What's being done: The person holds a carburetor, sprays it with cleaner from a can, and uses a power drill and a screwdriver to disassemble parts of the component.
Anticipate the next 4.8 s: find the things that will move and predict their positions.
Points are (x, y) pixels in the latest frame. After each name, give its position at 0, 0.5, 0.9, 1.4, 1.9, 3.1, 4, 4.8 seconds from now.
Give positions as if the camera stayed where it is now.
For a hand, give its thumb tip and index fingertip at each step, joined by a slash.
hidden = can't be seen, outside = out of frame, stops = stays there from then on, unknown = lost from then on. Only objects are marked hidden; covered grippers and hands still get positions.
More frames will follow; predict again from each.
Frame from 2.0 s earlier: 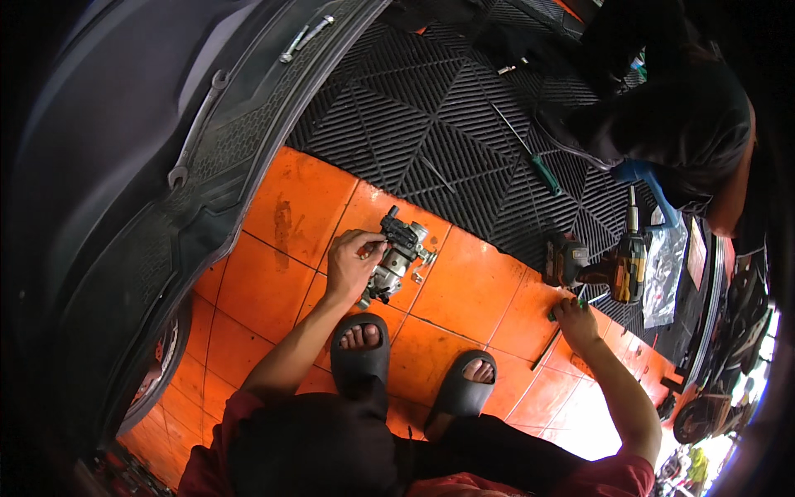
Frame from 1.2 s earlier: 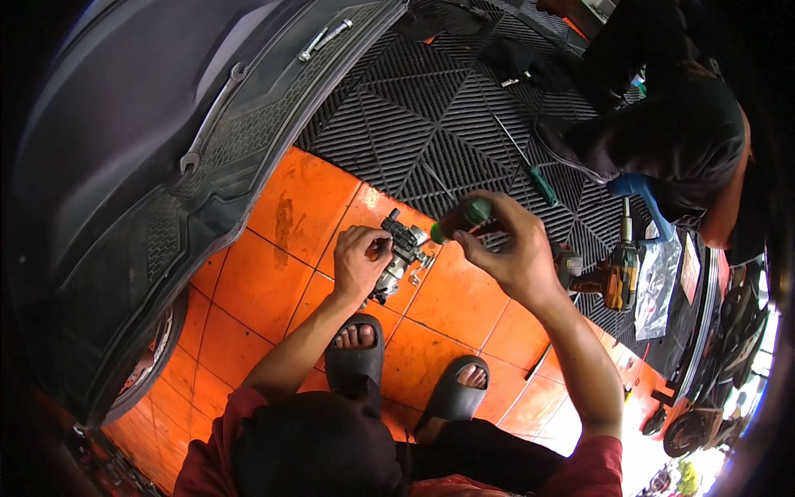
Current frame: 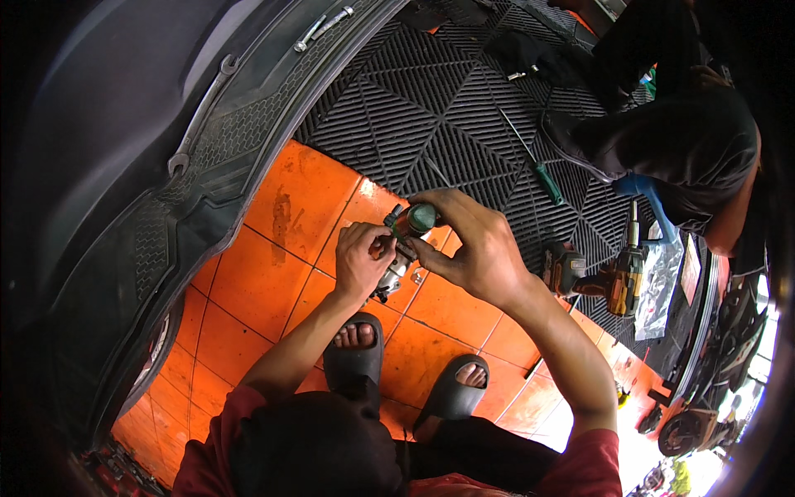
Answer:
metal carburetor: (397, 262) (394, 265) (395, 265) (392, 267) (389, 270) (421, 261) (428, 258) (417, 255)
green and black handled screwdriver: (411, 222) (388, 210) (374, 200) (365, 201) hidden hidden (416, 234) (399, 216)
small silver screw: hidden hidden hidden hidden hidden outside outside (441, 257)
left hand: (392, 242)/(385, 233) (389, 242)/(380, 237) (389, 241)/(381, 236) (386, 236)/(379, 231) (381, 234)/(376, 214) (411, 232)/(402, 217) (420, 245)/(423, 221) (413, 237)/(409, 229)
right hand: (417, 243)/(420, 199) (394, 230)/(373, 163) (367, 214)/(353, 160) (347, 231)/(351, 161) (378, 225)/(361, 193) (384, 225)/(386, 199) outside (452, 256)/(452, 251)

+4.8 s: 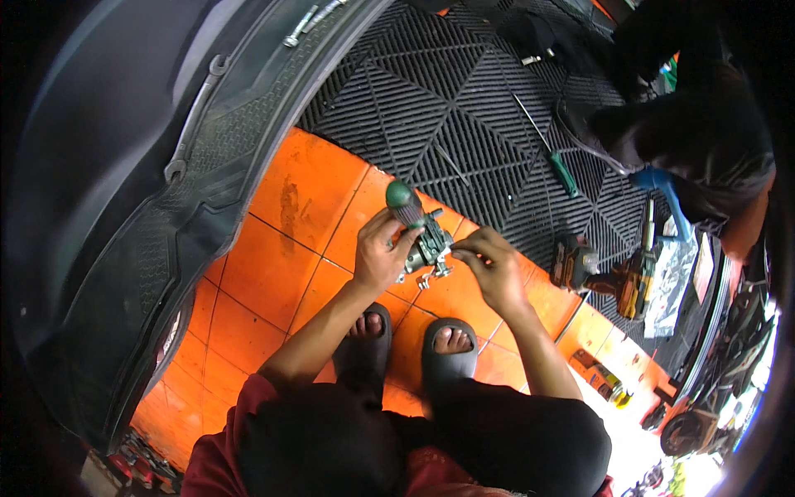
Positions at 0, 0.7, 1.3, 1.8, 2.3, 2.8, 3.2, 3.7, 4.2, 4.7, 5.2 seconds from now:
green and black handled screwdriver: (406, 207) (396, 215) (393, 215) (393, 220) (400, 214) (397, 217) (399, 227) (409, 234) (416, 243) (411, 238) (401, 221)
left hand: (421, 228)/(416, 220) (414, 234)/(410, 207) (415, 234)/(411, 205) (417, 234)/(411, 208) (414, 234)/(409, 209) (415, 234)/(410, 208) (413, 235)/(412, 214) (419, 240)/(417, 212) (423, 243)/(417, 210) (423, 238)/(419, 219) (419, 236)/(414, 213)
right hand: (460, 249)/(460, 243) (434, 258)/(440, 251) (435, 262)/(444, 259) (433, 264)/(442, 262) (432, 262)/(443, 259) stops

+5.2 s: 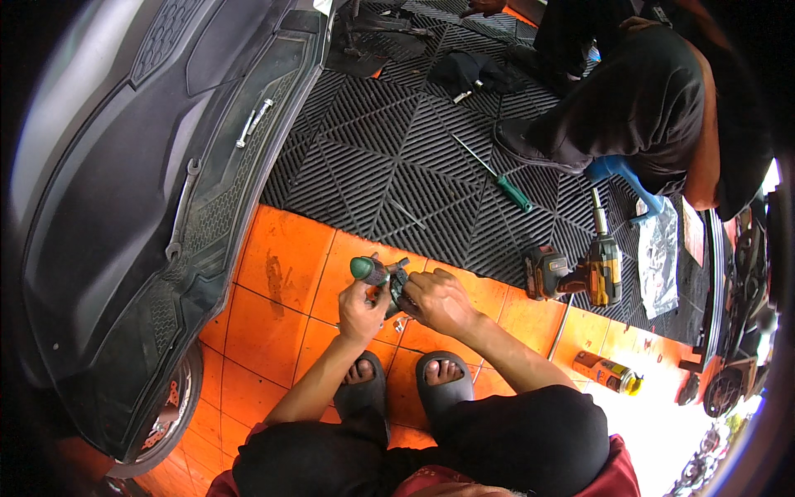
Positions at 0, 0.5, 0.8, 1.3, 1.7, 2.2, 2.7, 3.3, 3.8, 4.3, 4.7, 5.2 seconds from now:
metal carburetor: (396, 290) (397, 291) (399, 291) (403, 303) (402, 300) (404, 300) (402, 306) (396, 319) (397, 320) (351, 316) stops
green and black handled screwdriver: (370, 272) (378, 281) (383, 277) (396, 261) (403, 249) (402, 250) (399, 262) (397, 279) (396, 279) (403, 290) (395, 281) (399, 276)
left hand: (388, 283)/(379, 263) (387, 286)/(376, 265) (388, 285)/(381, 270) (397, 281)/(392, 267) (407, 285)/(404, 280) (408, 288)/(406, 283) (406, 291)/(401, 285) (404, 299)/(400, 290) stops
right hand: (408, 301)/(414, 295) (405, 304)/(412, 297) (402, 302)/(412, 293) (391, 289)/(380, 229) (398, 272)/(383, 215) (396, 272)/(383, 220) (395, 287)/(382, 231) (402, 298)/(380, 247) (398, 298)/(375, 241) (386, 312)/(369, 249) (396, 293)/(382, 250) (396, 292)/(387, 240)

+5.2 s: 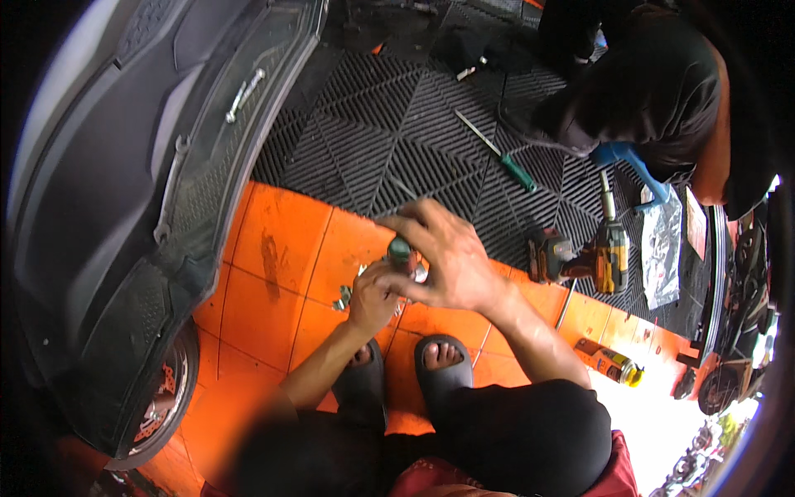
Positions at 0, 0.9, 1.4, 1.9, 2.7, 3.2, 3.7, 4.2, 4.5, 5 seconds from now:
metal carburetor: (349, 296) (398, 291) (399, 298) (398, 304) (407, 286) stops
green and black handled screwdriver: (401, 255) (396, 247) (400, 253) (402, 265) (418, 241) (413, 238) (417, 240) (416, 234) (414, 241) (417, 222)
left hand: (402, 284)/(407, 269) (409, 277)/(406, 272) (411, 281)/(410, 265) (413, 281)/(406, 263) (411, 275)/(409, 263) (413, 272)/(410, 261) (419, 275)/(420, 261) (411, 273)/(411, 258) (410, 272)/(412, 257) (411, 265)/(410, 260)
right hand: (397, 272)/(389, 217) (396, 262)/(385, 210) (395, 271)/(374, 220) (395, 278)/(376, 230) (418, 259)/(398, 208) (414, 260)/(393, 209) (416, 260)/(395, 210) (416, 254)/(398, 207) (414, 260)/(397, 216) (416, 240)/(400, 193)

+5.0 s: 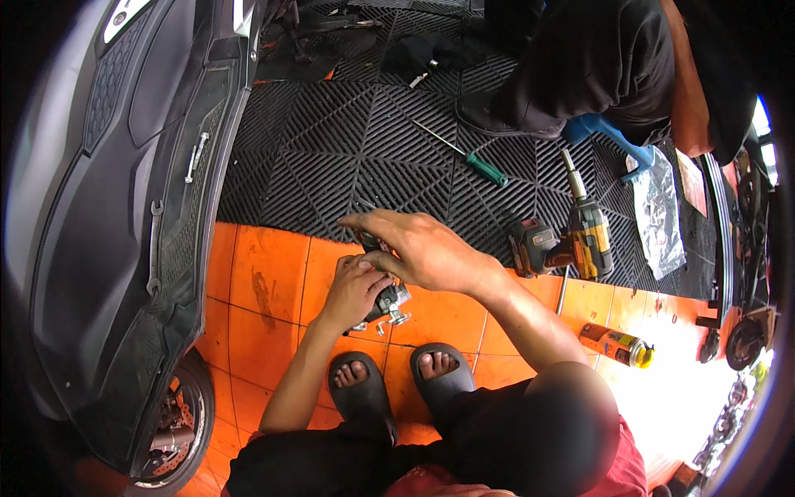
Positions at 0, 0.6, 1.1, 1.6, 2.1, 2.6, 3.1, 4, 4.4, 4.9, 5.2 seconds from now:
metal carburetor: (386, 301) (386, 302) (382, 304) (380, 307) (347, 315) (345, 313) (343, 313) (349, 313) (348, 308) (364, 298) (367, 303)
green and black handled screwdriver: (370, 242) (381, 256) (396, 273) (384, 270) (386, 282) (375, 282) (386, 283) (391, 289) (397, 296) (413, 288) (415, 289)
left hand: (389, 281)/(389, 276) (395, 283)/(389, 274) (404, 283)/(397, 274) (404, 287)/(395, 278) (405, 290)/(404, 280) (403, 293)/(401, 273) (400, 292)/(401, 276) (403, 289)/(403, 279) (405, 289)/(403, 276) (415, 309)/(399, 267) (409, 321)/(383, 276)
right hand: (374, 260)/(347, 218) (374, 270)/(363, 204) (397, 282)/(371, 243) (384, 287)/(362, 242) (392, 297)/(359, 256) (384, 308)/(362, 260) (386, 304)/(364, 259) (393, 302)/(364, 269) (399, 302)/(370, 283) (419, 297)/(400, 267) (425, 300)/(409, 264)

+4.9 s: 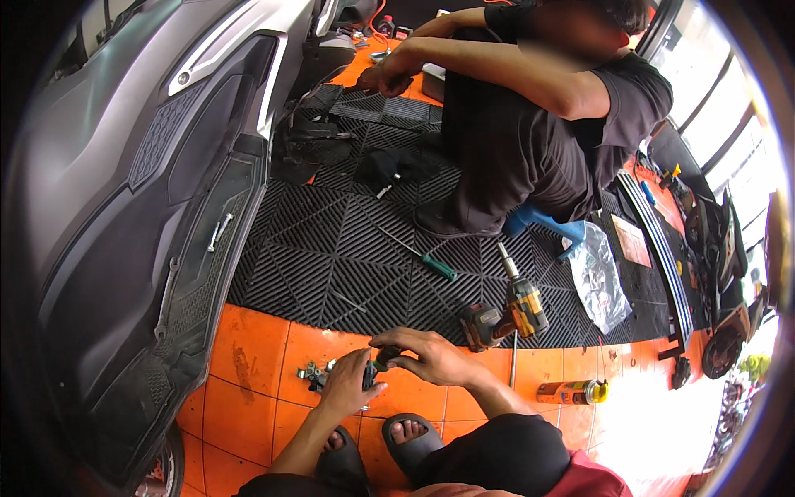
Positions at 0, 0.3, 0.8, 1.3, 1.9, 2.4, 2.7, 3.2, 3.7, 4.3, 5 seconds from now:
metal carburetor: (338, 375) (340, 381) (345, 394) (343, 401) (329, 396) (336, 401) (354, 423) (367, 441) stops
green and black handled screwdriver: (386, 357) (388, 356) (397, 362) (438, 347) (415, 406) (424, 408) (435, 417) (441, 427) (438, 426) stops
left hand: (384, 385)/(368, 349) (379, 397)/(354, 358) (364, 406)/(345, 382) (351, 400)/(340, 380) (308, 383)/(326, 377) (320, 374)/(344, 376) (326, 399)/(361, 403) (338, 413)/(373, 417) (337, 416)/(373, 422) (341, 415)/(374, 422) (350, 421)/(377, 427)
right hand: (391, 364)/(375, 340) (396, 365)/(383, 337) (401, 368)/(389, 338) (448, 345)/(460, 329) (425, 419)/(411, 397) (431, 422)/(419, 400) (443, 431)/(431, 410) (450, 437)/(433, 419) (448, 437)/(431, 418) (449, 436)/(430, 416) (452, 429)/(430, 418)

